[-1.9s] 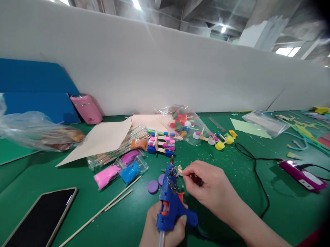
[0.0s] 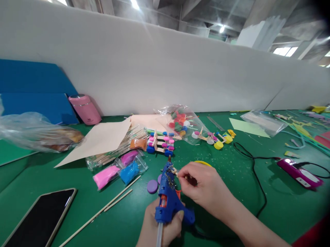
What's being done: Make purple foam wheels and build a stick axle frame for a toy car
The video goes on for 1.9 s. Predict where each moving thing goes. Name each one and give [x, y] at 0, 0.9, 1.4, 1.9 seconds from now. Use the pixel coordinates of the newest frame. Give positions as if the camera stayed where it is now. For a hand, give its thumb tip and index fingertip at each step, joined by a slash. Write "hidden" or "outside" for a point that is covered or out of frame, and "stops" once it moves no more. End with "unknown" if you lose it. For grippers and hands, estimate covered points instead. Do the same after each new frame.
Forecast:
blue hot glue gun: [168, 193] [170, 197] [175, 200] [184, 198]
small scrap of dried glue: [175, 171] [189, 165] hidden hidden
left hand: [184, 212]/[184, 206] [186, 214]/[188, 209] [193, 217]/[192, 212] [200, 219]/[194, 216]
right hand: [185, 179]/[180, 183] [193, 169]/[193, 171] unknown

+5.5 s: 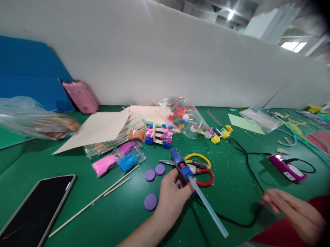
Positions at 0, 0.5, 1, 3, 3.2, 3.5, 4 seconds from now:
blue hot glue gun: [182, 167] [185, 161] [218, 150] [225, 147] [220, 151] [207, 165] [210, 172]
purple round cap: [151, 202] [151, 202] [151, 202] [151, 202] [151, 202] [152, 202] [155, 163]
left hand: [196, 179]/[192, 175] [197, 177]/[194, 173] [167, 189]/[171, 192] unknown
right hand: [264, 194]/[265, 204] [191, 182]/[187, 160] [212, 159]/[209, 157] [228, 154]/[222, 148] [221, 161]/[215, 154] [209, 177]/[202, 174] [211, 184]/[211, 205]

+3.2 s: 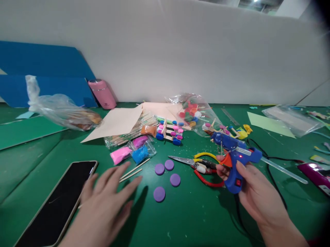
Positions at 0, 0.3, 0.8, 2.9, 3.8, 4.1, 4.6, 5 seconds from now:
blue hot glue gun: [235, 151] [219, 165] [221, 172] [219, 168] [220, 167] stops
purple round cap: [159, 194] [161, 193] [165, 156] [174, 157] stops
left hand: [130, 201]/[140, 184] [162, 201]/[163, 195] [162, 156]/[168, 161] [172, 157]/[179, 156] [173, 158]/[179, 158] stops
right hand: [236, 162]/[228, 154] [221, 177]/[212, 174] [222, 185]/[220, 206] [225, 181]/[211, 188] [223, 181]/[215, 191] stops

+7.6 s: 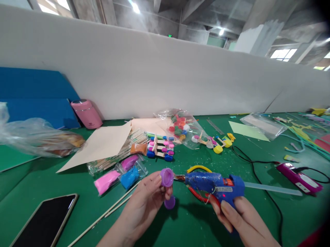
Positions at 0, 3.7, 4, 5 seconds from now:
right hand: [220, 201]/[214, 216] [220, 205]/[218, 223] [217, 203]/[213, 216] [218, 197]/[214, 213]

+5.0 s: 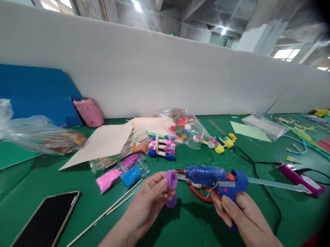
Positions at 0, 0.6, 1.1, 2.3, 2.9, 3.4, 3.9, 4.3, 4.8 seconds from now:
blue hot glue gun: [216, 180] [214, 188] [214, 191] hidden [216, 189] [227, 174] [228, 165] [223, 165] [223, 165]
purple round cap: [171, 180] [171, 178] [170, 176] [170, 175] [171, 177] [172, 178] [156, 164] [157, 165] [138, 153]
left hand: [168, 180]/[174, 181] [167, 178]/[173, 178] [166, 177]/[173, 179] [166, 176]/[172, 181] [168, 177]/[175, 178] [169, 178]/[174, 182] [151, 164]/[156, 171] [153, 166]/[159, 173] [133, 153]/[142, 151]
right hand: [220, 196]/[216, 212] [220, 205]/[215, 218] [221, 208]/[218, 222] unknown

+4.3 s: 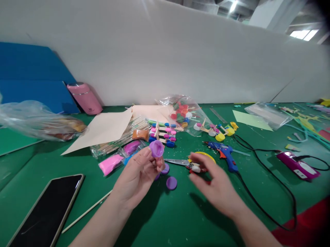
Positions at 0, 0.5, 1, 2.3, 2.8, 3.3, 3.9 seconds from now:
purple round cap: [157, 149] [136, 137] [147, 142] [170, 162] [173, 163] stops
purple round cap: [172, 183] [172, 183] [172, 183] [180, 162] stops
left hand: [153, 149]/[158, 157] [131, 137]/[141, 136] [143, 142]/[148, 145] [171, 163]/[176, 157] [174, 165]/[177, 159] stops

